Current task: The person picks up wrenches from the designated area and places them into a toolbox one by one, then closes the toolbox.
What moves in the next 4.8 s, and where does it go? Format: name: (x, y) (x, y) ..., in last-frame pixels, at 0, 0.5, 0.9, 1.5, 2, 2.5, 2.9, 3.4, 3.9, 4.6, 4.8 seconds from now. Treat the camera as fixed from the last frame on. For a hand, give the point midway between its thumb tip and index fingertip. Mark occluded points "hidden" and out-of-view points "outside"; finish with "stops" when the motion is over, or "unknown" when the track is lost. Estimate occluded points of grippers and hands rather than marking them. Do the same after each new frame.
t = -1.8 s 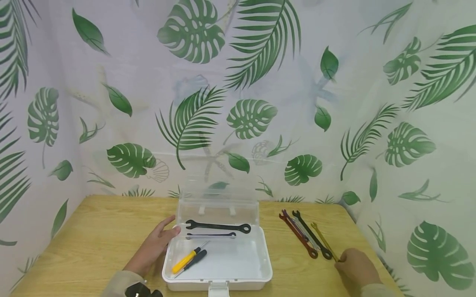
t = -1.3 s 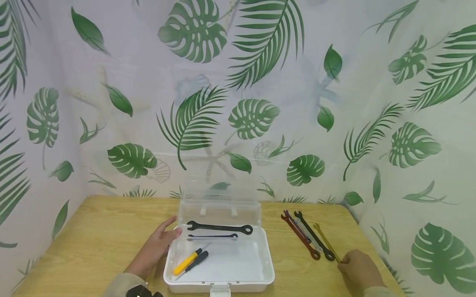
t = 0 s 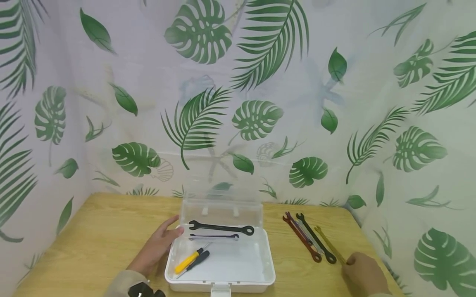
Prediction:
gold wrench: (331, 246) (333, 242) (336, 241) (334, 243) (334, 242) (332, 239) (329, 234) (322, 227) (313, 225) (296, 224) (291, 225)
right hand: (344, 258) (341, 242) (342, 238) (342, 243) (340, 242) (338, 239) (336, 235) (330, 230) (322, 227) (309, 227) (303, 226)

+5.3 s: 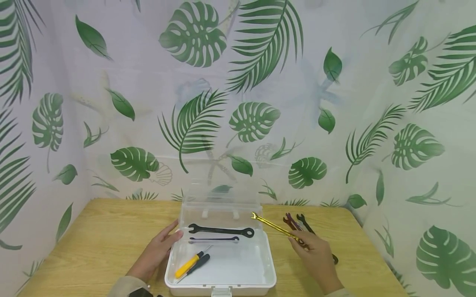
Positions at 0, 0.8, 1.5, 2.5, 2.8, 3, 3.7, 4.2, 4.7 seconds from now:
gold wrench: (279, 229) (257, 232) (234, 232) (224, 234) (223, 233) (221, 235) stops
right hand: (292, 229) (273, 230) (254, 227) (244, 227) (245, 226) (246, 225) (281, 228) (291, 237) (297, 243)

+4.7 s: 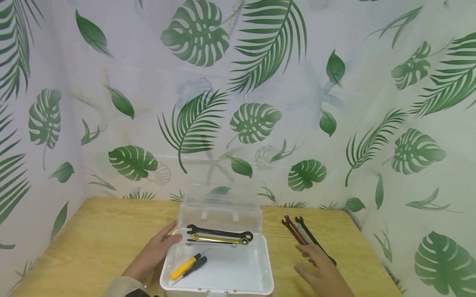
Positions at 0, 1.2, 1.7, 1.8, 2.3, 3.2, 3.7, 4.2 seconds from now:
right hand: (296, 246) (333, 258) (332, 260) (332, 259) (328, 253) (327, 254) (333, 247) (331, 238)

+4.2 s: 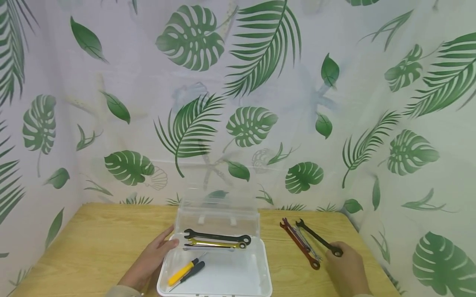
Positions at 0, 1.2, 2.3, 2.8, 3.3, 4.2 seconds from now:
black wrench: (319, 238) (319, 240) (320, 228) (309, 223) (297, 224) (273, 234)
right hand: (329, 240) (326, 241) (328, 231) (322, 227) (311, 228) (291, 233)

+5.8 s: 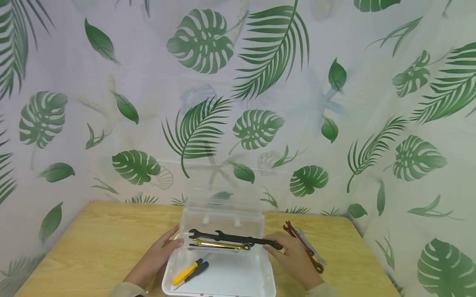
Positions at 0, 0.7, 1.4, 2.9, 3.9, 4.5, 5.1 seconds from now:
black wrench: (246, 240) (232, 238) (227, 237) stops
right hand: (268, 236) (255, 232) (252, 232) (310, 234) (323, 248) (317, 258) (317, 259)

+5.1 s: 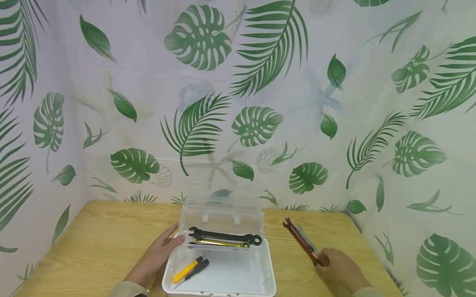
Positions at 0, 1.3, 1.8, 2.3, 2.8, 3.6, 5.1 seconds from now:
red wrench: (302, 244) (306, 244) (309, 239) (306, 240) (308, 241) (307, 245) (309, 237)
right hand: (317, 256) (319, 250) (320, 237) (317, 239) (315, 241) (316, 245) (317, 235)

